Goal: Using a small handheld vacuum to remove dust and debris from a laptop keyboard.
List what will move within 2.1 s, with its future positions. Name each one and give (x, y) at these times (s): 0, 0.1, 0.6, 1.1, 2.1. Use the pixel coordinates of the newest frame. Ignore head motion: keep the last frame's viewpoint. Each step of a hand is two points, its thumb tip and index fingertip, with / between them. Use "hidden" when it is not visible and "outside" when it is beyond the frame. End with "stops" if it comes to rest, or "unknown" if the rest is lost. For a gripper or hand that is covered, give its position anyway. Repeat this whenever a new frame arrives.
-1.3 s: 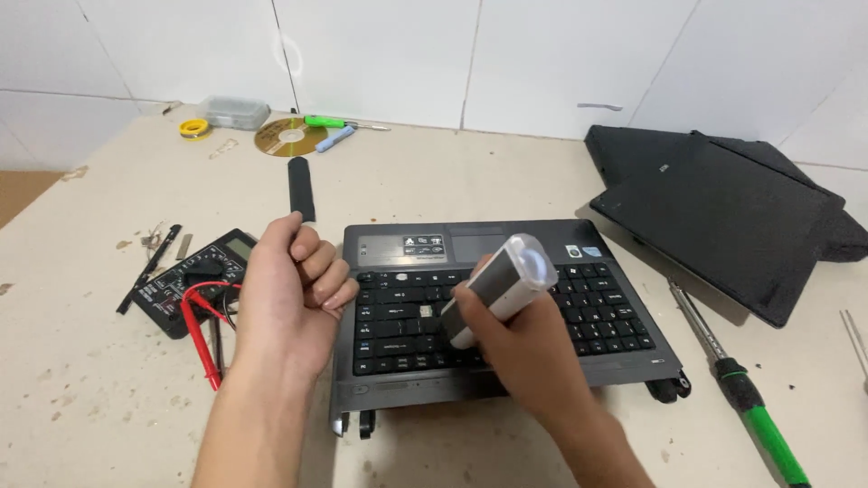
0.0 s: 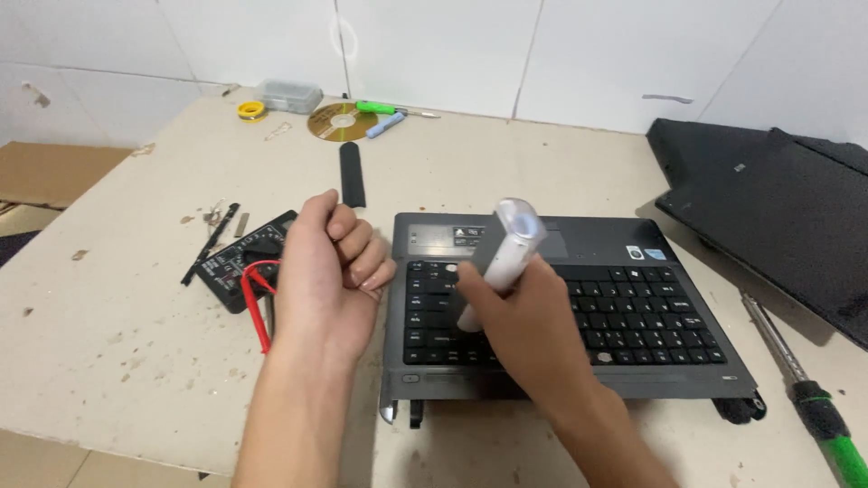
small white and black handheld vacuum: (500, 263) (479, 266) (457, 293) (506, 275) (579, 268)
right hand: (462, 270)/(476, 304) (437, 281)/(441, 307) (417, 311)/(425, 313) (465, 284)/(481, 322) (536, 275)/(553, 281)

